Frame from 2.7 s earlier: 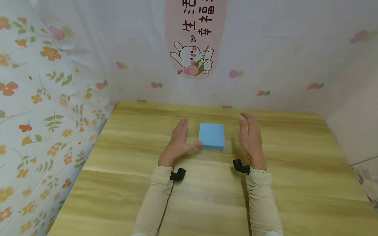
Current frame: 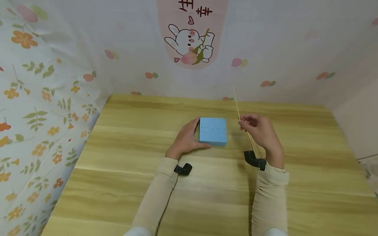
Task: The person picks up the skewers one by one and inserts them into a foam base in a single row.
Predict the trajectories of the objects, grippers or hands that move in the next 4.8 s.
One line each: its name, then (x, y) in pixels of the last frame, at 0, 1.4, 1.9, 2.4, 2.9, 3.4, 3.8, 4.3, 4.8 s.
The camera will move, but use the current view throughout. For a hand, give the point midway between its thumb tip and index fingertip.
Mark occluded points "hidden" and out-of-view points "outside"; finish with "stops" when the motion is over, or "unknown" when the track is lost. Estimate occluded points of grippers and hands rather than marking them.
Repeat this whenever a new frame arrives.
thin bamboo skewer: (237, 108) (205, 111) stops
thin bamboo skewer: hidden hidden hidden hidden hidden (252, 141) (248, 110) (216, 105) (212, 108)
right hand: (241, 121) (205, 119) (214, 115) (261, 134) (255, 144) (256, 144) (248, 123) (212, 114) (210, 118)

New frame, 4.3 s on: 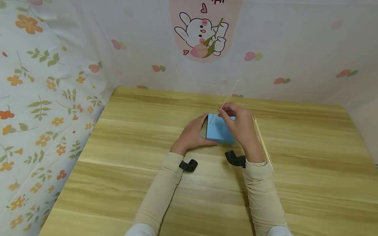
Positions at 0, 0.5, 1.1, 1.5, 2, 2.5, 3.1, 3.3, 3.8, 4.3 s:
thin bamboo skewer: (226, 101) (222, 104) (220, 105) stops
thin bamboo skewer: hidden hidden hidden hidden hidden hidden (263, 141) (263, 141) (260, 110) (230, 103)
right hand: (221, 111) (218, 115) (217, 117) (217, 117) (241, 121) (270, 144) (267, 146) (267, 146) (257, 121) (228, 109)

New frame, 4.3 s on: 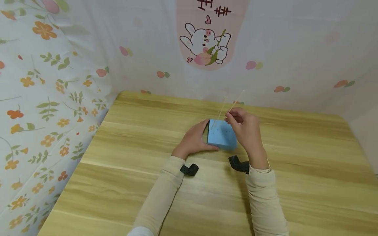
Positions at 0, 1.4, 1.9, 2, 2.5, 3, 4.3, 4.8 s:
thin bamboo skewer: hidden hidden hidden hidden (263, 148) (264, 148) (237, 110) (232, 112)
right hand: (229, 115) (223, 118) (269, 139) (277, 147) (266, 152) (267, 153) (234, 117) (229, 123)

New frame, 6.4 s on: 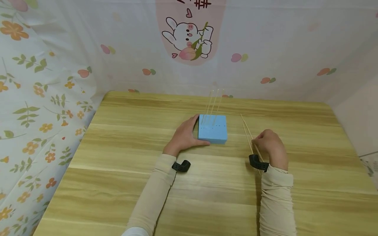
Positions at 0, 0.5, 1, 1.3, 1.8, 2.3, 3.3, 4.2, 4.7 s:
thin bamboo skewer: (253, 140) (258, 103) (227, 105) (227, 105) (225, 106) stops
thin bamboo skewer: hidden (250, 139) hidden hidden hidden hidden (252, 139) (259, 115) (241, 102)
right hand: (258, 144) (257, 109) (226, 108) (227, 108) (225, 110) (222, 113) (258, 141) (264, 125) (240, 105)

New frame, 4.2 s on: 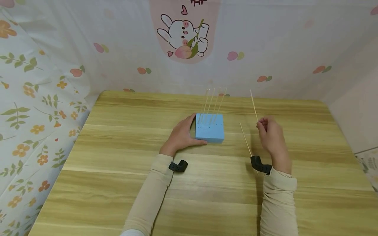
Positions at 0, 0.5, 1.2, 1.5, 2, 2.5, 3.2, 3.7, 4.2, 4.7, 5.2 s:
thin bamboo skewer: (256, 113) (238, 101) (229, 108) (229, 107) (228, 108) (228, 108) (225, 108) stops
thin bamboo skewer: (249, 148) (249, 148) (249, 148) (249, 148) (249, 148) (249, 148) (249, 148) (249, 148) (249, 148) (249, 146) (246, 106)
right hand: (261, 123) (237, 103) (224, 113) (223, 113) (223, 113) (223, 113) (222, 116) (233, 118) (253, 143) (251, 144) (244, 110)

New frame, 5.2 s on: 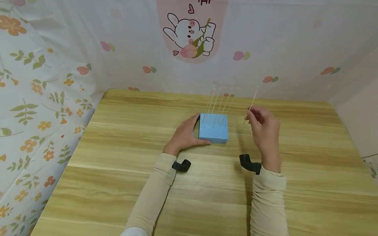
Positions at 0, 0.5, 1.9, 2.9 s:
thin bamboo skewer: (251, 106) (243, 108) (239, 108) (234, 106)
right hand: (250, 110) (242, 110) (236, 114) (230, 119)

